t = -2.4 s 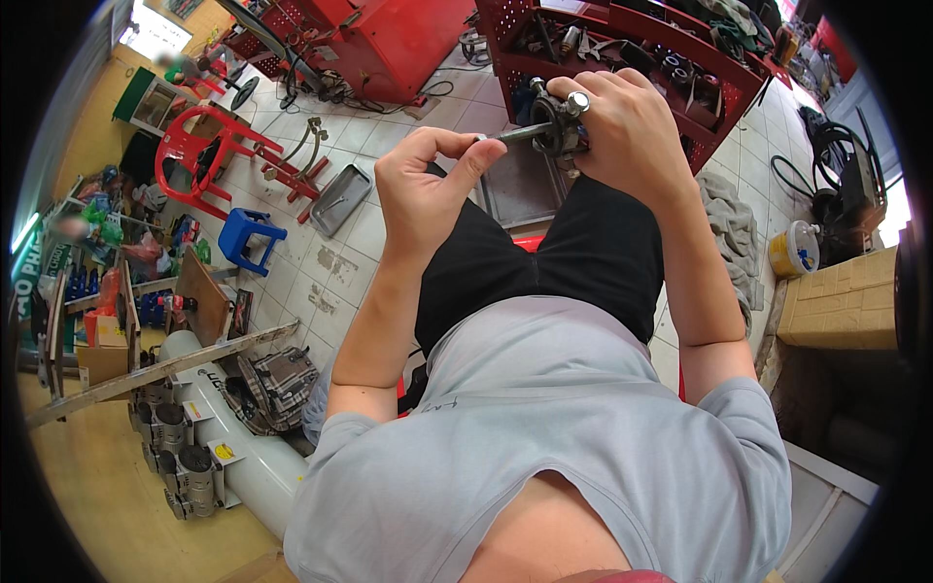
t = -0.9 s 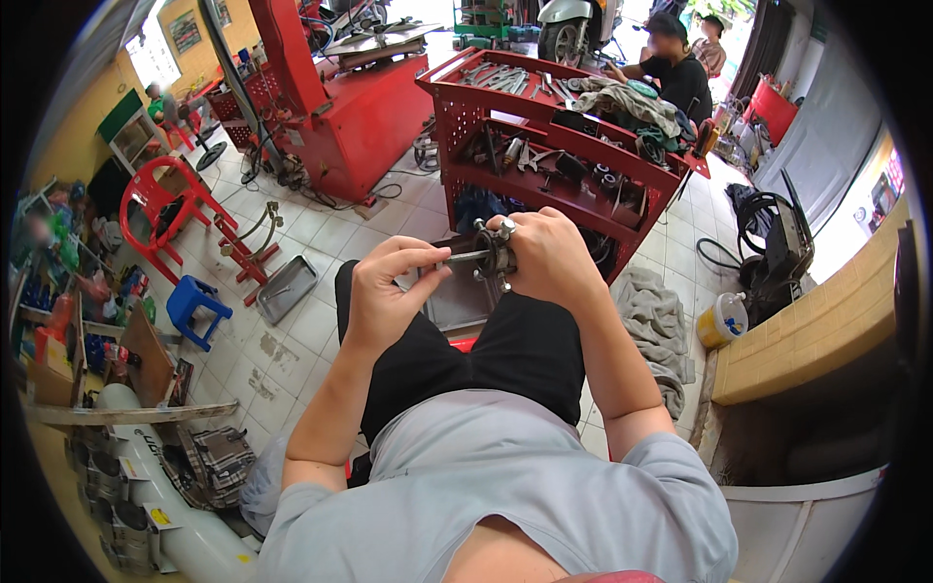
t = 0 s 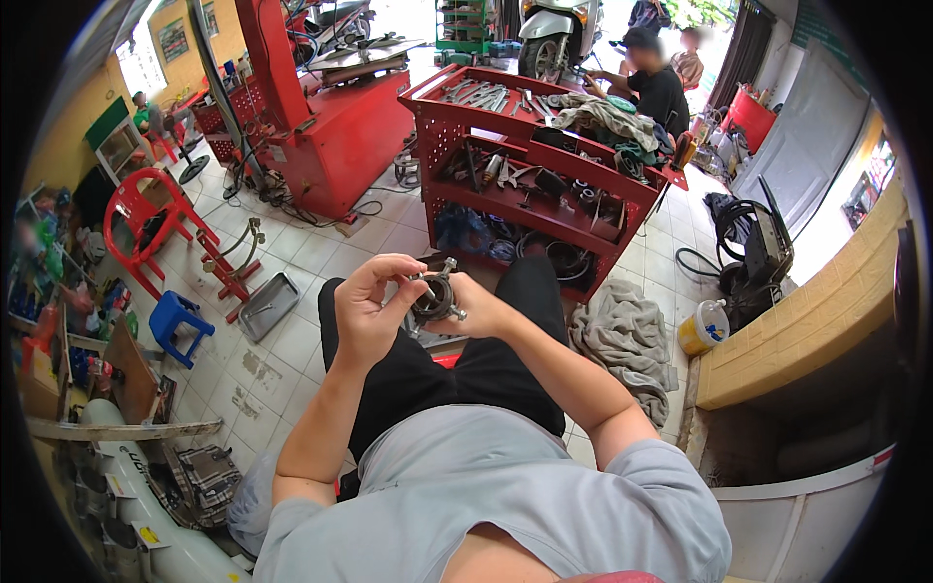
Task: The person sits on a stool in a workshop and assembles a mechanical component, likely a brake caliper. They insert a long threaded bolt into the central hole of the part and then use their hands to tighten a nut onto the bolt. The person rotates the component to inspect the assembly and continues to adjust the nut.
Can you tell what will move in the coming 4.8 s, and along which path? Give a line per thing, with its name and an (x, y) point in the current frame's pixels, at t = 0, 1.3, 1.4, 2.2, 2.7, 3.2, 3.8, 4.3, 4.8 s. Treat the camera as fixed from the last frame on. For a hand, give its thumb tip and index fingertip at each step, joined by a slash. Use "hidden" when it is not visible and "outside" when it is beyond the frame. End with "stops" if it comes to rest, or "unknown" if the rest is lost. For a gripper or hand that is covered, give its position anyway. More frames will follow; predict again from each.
metal shaft assembly with ring collar: (433, 294) (450, 334) (450, 334) (451, 337) (454, 334) (458, 336) (461, 333) (458, 338) (483, 302)
small metal nut: (413, 277) (447, 304) (448, 304) (453, 305) (454, 307) (457, 311) (456, 309) (444, 317) hidden
left hand: (421, 287)/(413, 268) (448, 316)/(439, 301) (448, 317)/(439, 303) (451, 316)/(445, 305) (454, 319)/(447, 307) (455, 324)/(447, 309) (456, 321)/(456, 291) (464, 325)/(448, 306) (420, 255)/(433, 274)
right hand: (425, 329)/(418, 300) (447, 379)/(441, 349) (446, 378)/(441, 347) (434, 373)/(437, 329) (433, 371)/(431, 324) (435, 371)/(433, 328) (436, 365)/(435, 321) (434, 359)/(441, 324) (452, 329)/(463, 310)

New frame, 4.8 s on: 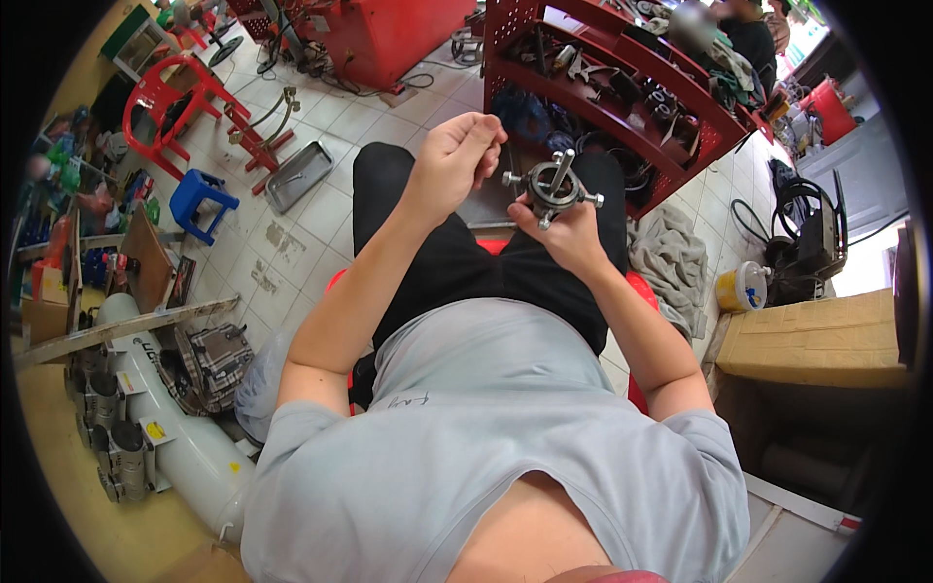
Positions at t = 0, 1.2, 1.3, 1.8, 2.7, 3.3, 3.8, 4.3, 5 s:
metal shaft assembly with ring collar: (553, 187) (499, 118) (506, 128) (502, 138) (519, 112) (537, 147) (532, 165) (530, 167) (555, 99)
silver hex bolt: (515, 179) (478, 116) (487, 124) (483, 142) (501, 104) (507, 136) (502, 162) (502, 159) (513, 95)
left hand: (491, 117)/(501, 142) (473, 139)/(480, 134) (480, 158)/(483, 153) (459, 238)/(459, 235) (483, 81)/(494, 92) (502, 142)/(503, 130) (501, 169)/(499, 160) (502, 153)/(490, 172) (507, 105)/(513, 82)
right hand: (512, 210)/(527, 191) (485, 129)/(486, 128) (492, 138)/(494, 142) (488, 146)/(495, 148) (502, 120)/(505, 124) (512, 158)/(515, 154) (510, 177)/(520, 159) (507, 177)/(516, 158) (522, 125)/(532, 110)

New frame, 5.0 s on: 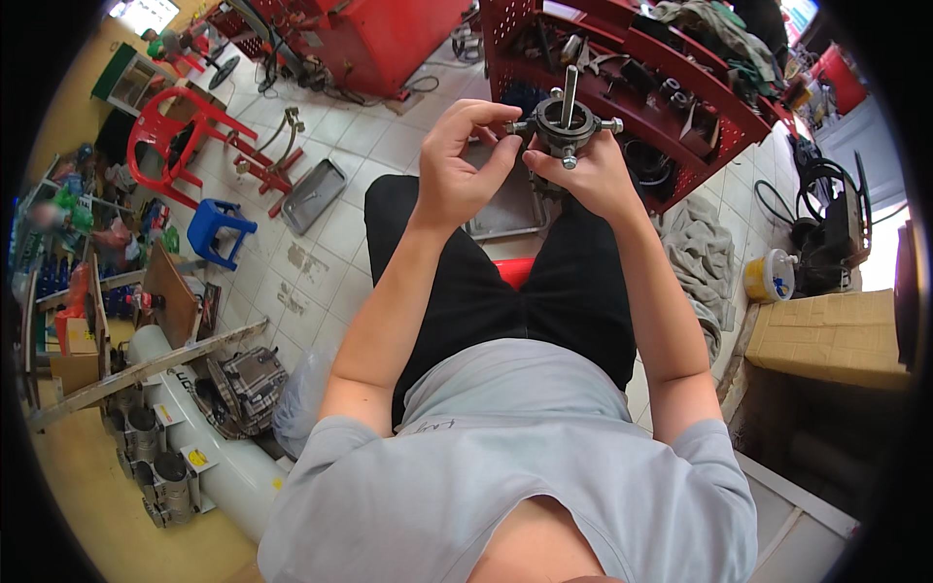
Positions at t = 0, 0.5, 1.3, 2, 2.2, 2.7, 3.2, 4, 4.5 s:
metal shaft assembly with ring collar: (564, 124) (626, 189) (612, 203) (621, 197) stops
silver hex bolt: (518, 127) (562, 194) (540, 213) (548, 201) (546, 200) (544, 204) stops
left hand: (512, 138)/(515, 112) (548, 206)/(548, 173) (527, 223)/(527, 187) (538, 228)/(531, 192) (530, 221)/(520, 190) (543, 224)/(529, 198) (526, 228)/(522, 199) (536, 229)/(525, 195) (519, 215)/(512, 202)
right hand: (531, 159)/(541, 138) (568, 227)/(588, 175) (552, 244)/(576, 182) (559, 233)/(586, 171) (559, 235)/(583, 171) (563, 229)/(588, 179) stops

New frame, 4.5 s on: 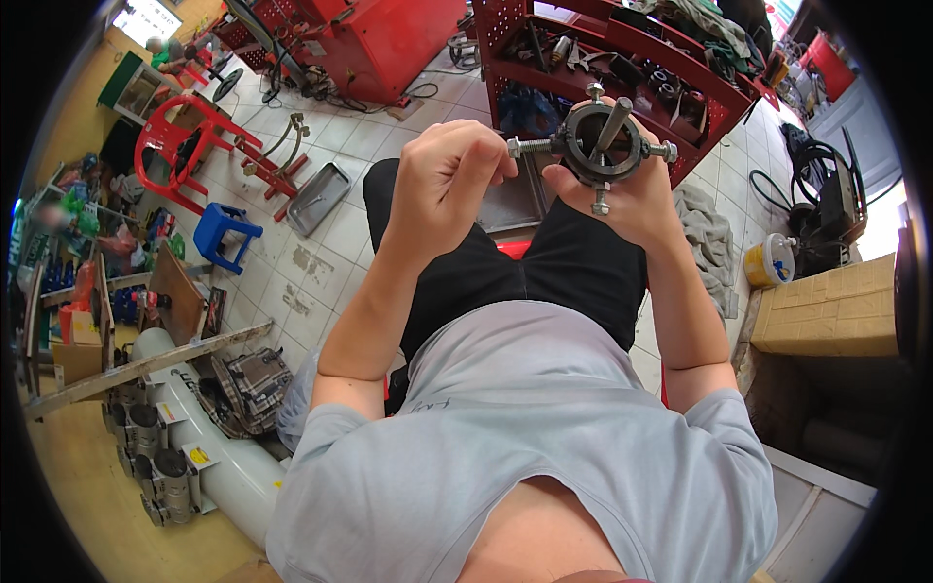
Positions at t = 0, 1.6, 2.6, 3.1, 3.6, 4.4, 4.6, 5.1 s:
left hand: (510, 156)/(504, 152) (522, 155)/(506, 145) (517, 142)/(502, 153) (505, 161)/(495, 145) (515, 157)/(503, 140) (505, 149)/(500, 140) (512, 146)/(503, 138) (504, 153)/(499, 132)

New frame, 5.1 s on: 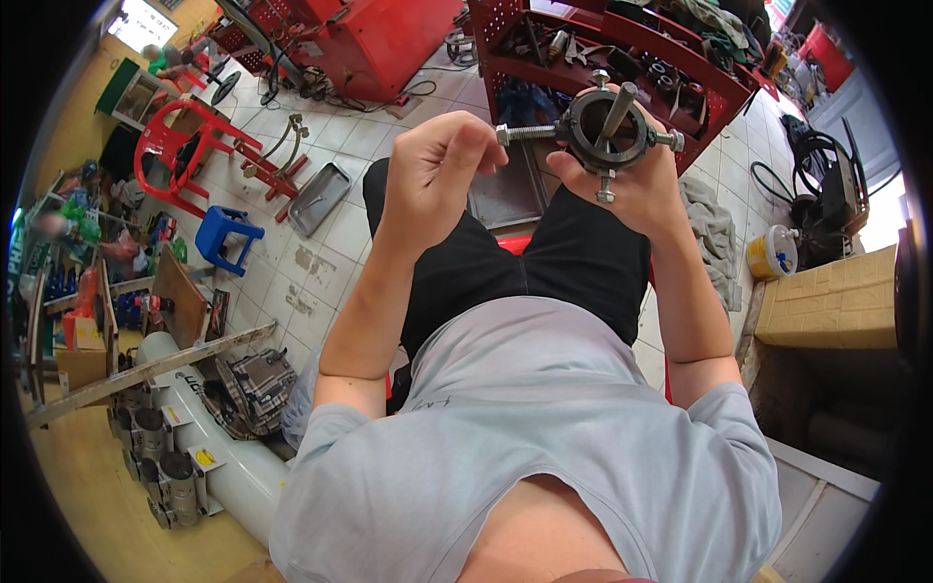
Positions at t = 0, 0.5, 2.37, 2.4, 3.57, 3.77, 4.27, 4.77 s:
metal shaft assembly with ring collar: (606, 130) (604, 130) (601, 130) (601, 130) (592, 139) (588, 140) (605, 127) (586, 139)
silver hex bolt: (523, 133) (522, 133) (518, 134) (518, 134) (512, 147) (506, 150) (519, 130) (506, 148)
left hand: (499, 148)/(493, 127) (500, 133)/(497, 137) (503, 157)/(495, 121) (505, 157)/(495, 119) (488, 131)/(490, 162) (484, 128)/(490, 162) (498, 139)/(488, 118) (463, 116)/(477, 179)

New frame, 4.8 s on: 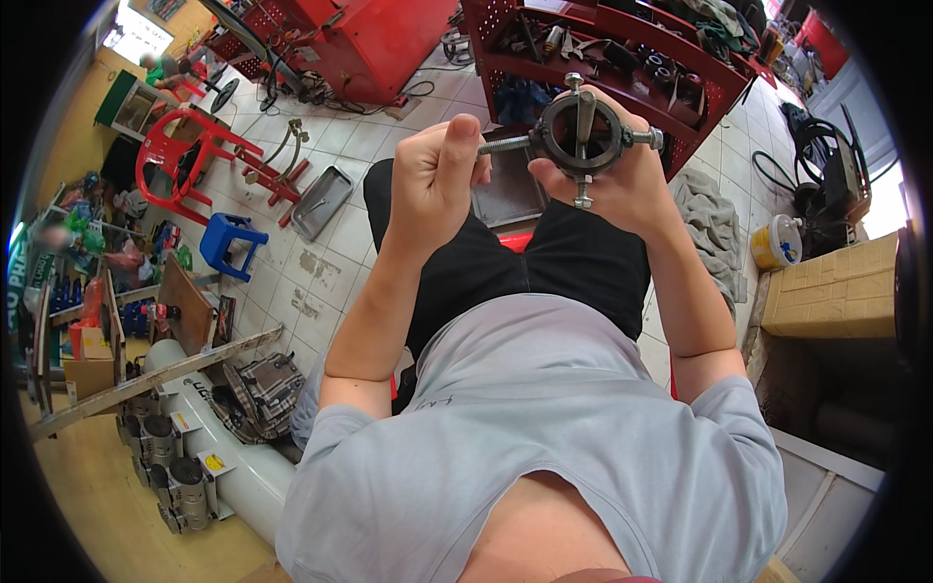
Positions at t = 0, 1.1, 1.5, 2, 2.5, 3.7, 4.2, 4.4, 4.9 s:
metal shaft assembly with ring collar: (580, 134) (588, 129) (599, 118) (589, 124) (578, 132) (582, 124) (565, 109) (538, 129) (522, 135)
silver hex bolt: (500, 146) (506, 137) (511, 124) (508, 130) (497, 139) (487, 134) (520, 170) hidden hidden
left hand: (454, 116)/(473, 178) (467, 125)/(484, 152) (496, 142)/(481, 105) (476, 117)/(487, 140) (462, 107)/(477, 161) (454, 105)/(488, 117) (484, 124)/(524, 137) (488, 131)/(548, 131) (478, 164)/(544, 163)
right hand: (540, 175)/(560, 132) (543, 168)/(562, 122) (549, 153)/(572, 118) (546, 164)/(564, 119) (542, 172)/(560, 125) (543, 164)/(560, 115) (535, 149)/(542, 132) (520, 159)/(530, 148) (497, 171)/(519, 138)

